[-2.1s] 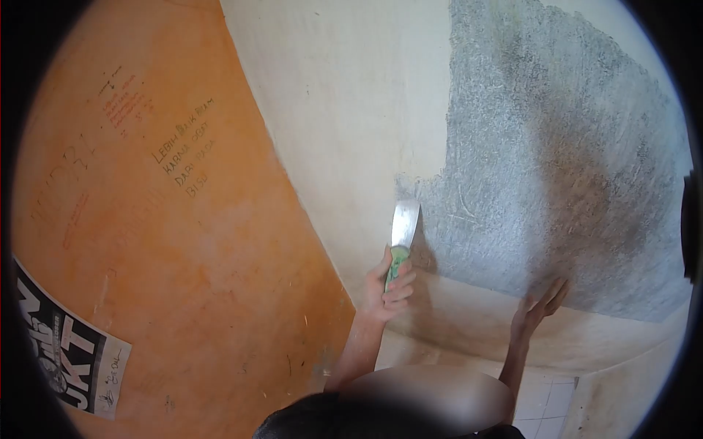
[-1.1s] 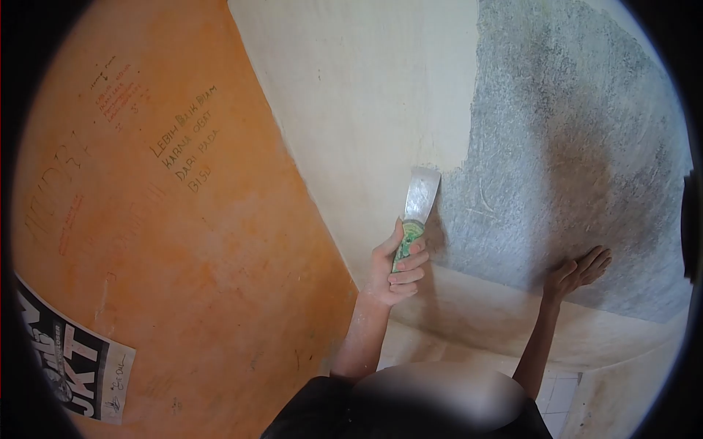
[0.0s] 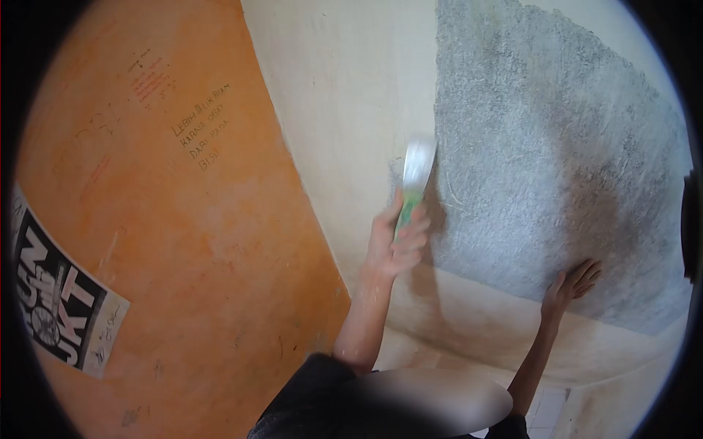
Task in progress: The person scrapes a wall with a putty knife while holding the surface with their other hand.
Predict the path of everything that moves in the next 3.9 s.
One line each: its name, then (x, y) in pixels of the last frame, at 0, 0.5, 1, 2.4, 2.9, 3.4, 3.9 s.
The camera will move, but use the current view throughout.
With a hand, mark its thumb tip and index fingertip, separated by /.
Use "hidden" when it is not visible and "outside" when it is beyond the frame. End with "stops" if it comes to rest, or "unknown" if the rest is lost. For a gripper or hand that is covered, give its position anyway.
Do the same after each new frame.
putty knife with green handle: (413, 189) (411, 205) (409, 212) (403, 219) (422, 179) (417, 213) (392, 190)
left hand: (394, 191)/(407, 216) (396, 212)/(409, 234) (392, 222)/(402, 244) (390, 216)/(402, 239) (405, 183)/(421, 211) (403, 213)/(411, 238) (381, 194)/(382, 216)
right hand: (563, 269)/(592, 261) (555, 276)/(586, 265) stops

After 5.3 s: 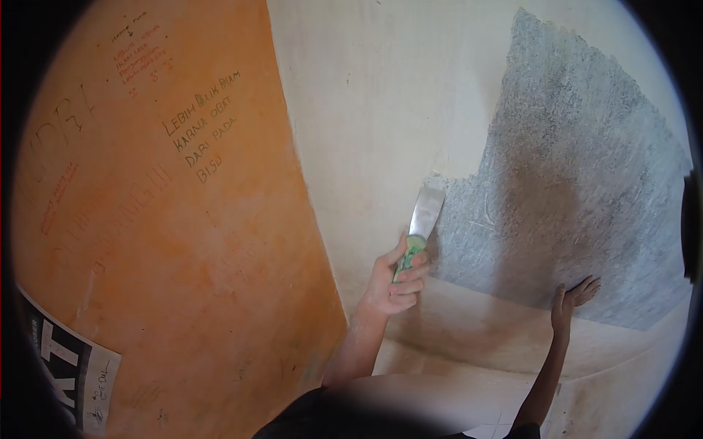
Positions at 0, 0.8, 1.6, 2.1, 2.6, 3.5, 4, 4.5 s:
putty knife with green handle: (417, 235) (429, 172) (411, 231) (410, 223) (401, 230) (407, 216) stops
left hand: (405, 230)/(414, 258) (407, 173)/(424, 203) (393, 230)/(414, 254) (387, 224)/(412, 252) (380, 228)/(404, 256) (388, 219)/(408, 243) (383, 227)/(405, 250) (386, 219)/(409, 244)

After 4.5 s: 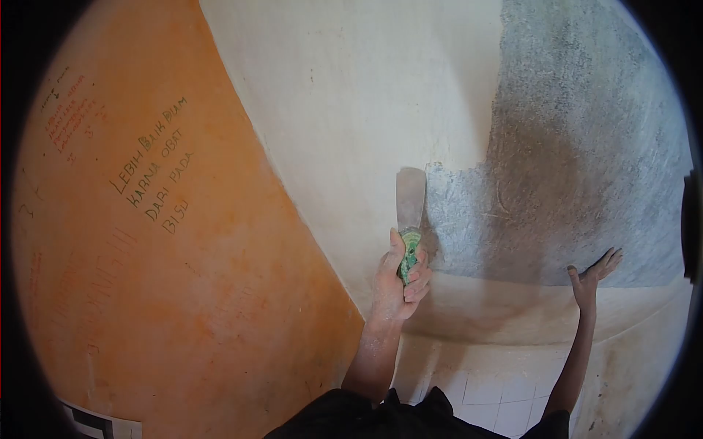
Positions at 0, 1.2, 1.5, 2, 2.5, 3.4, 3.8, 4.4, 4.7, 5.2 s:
putty knife with green handle: (410, 227) (415, 222) (411, 226) (418, 227) (416, 229) (412, 218) (407, 226) (420, 194) (414, 220) (416, 227)
left hand: (387, 230)/(418, 254) (393, 228)/(427, 253) (386, 232)/(421, 256) (393, 233)/(423, 263) (393, 232)/(424, 258) (385, 220)/(419, 250) (387, 224)/(417, 254) (392, 206)/(424, 239) (390, 224)/(422, 251) (396, 225)/(424, 254)
right hand: (570, 266)/(614, 249) (526, 270)/(574, 258) (523, 274)/(570, 258) (525, 283)/(568, 261) stops

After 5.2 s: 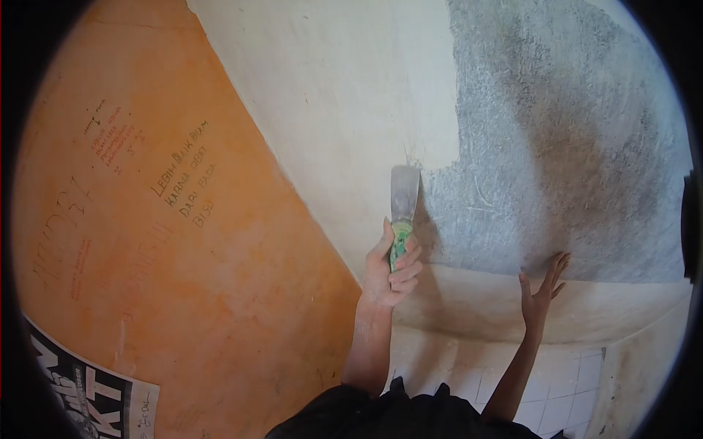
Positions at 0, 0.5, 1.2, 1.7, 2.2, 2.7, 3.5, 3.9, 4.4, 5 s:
putty knife with green handle: (402, 219) (408, 240) (421, 204) (424, 214) (434, 232) (436, 220) (423, 167) (423, 181) (417, 176) (416, 232)
left hand: (386, 218)/(408, 243) (389, 241)/(412, 262) (400, 204)/(424, 231) (406, 215)/(426, 241) (418, 229)/(438, 253) (417, 223)/(436, 249) (401, 169)/(425, 197) (402, 190)/(424, 214) (396, 185)/(415, 211) (401, 232)/(417, 259)

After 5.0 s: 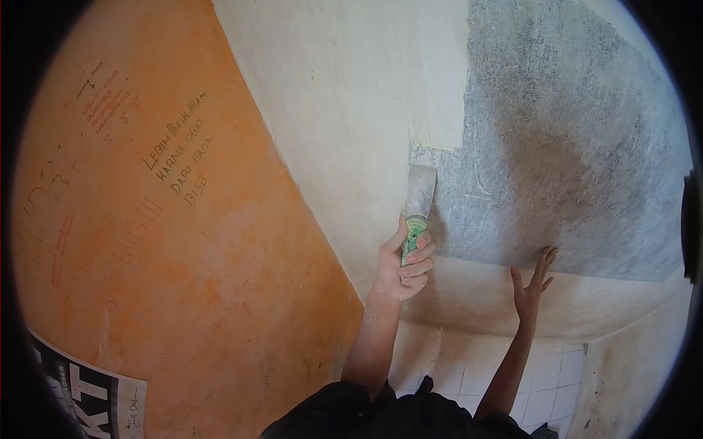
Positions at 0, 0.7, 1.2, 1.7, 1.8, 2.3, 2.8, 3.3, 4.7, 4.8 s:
putty knife with green handle: (416, 216) (406, 215) (412, 153) (414, 152) (416, 203) (415, 199) (416, 200) (415, 199) (411, 183) (422, 170)
left hand: (399, 216)/(417, 243) (391, 216)/(405, 243) (391, 154)/(417, 181) (391, 152)/(418, 180) (397, 203)/(417, 229) (399, 205)/(414, 230) (400, 206)/(416, 229) (400, 201)/(413, 225) (395, 174)/(406, 210) (403, 162)/(426, 202)

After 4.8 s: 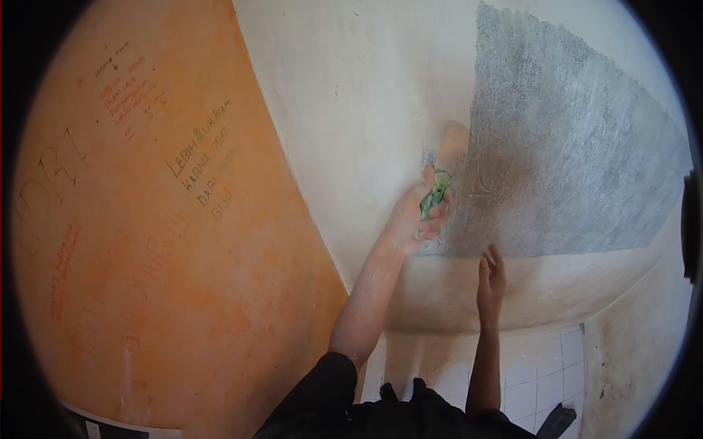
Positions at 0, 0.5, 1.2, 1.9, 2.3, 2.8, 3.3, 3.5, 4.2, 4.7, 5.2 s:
putty knife with green handle: (440, 173) (432, 244) (461, 215) (471, 182) (462, 203) (468, 202) (463, 200) (462, 219) (458, 207) (450, 201) (448, 200)
left hand: (424, 168)/(447, 201) (425, 251)/(434, 248) (362, 241)/(345, 230) (360, 242)/(345, 235) (350, 211)/(344, 209) (354, 127)/(349, 112) (357, 136)/(356, 110) (354, 134)/(356, 104) (352, 138)/(352, 109) (351, 143)/(355, 111) (349, 143)/(351, 110)
right hand: (484, 262)/(495, 247) (440, 261)/(433, 254) (464, 220)/(453, 238) (470, 189)/(462, 212) (462, 208)/(453, 231) (466, 212)/(458, 233) (462, 214)/(455, 237) (459, 215)/(453, 238) (456, 211)/(452, 235) (450, 209)/(444, 233) (447, 206)/(439, 232)

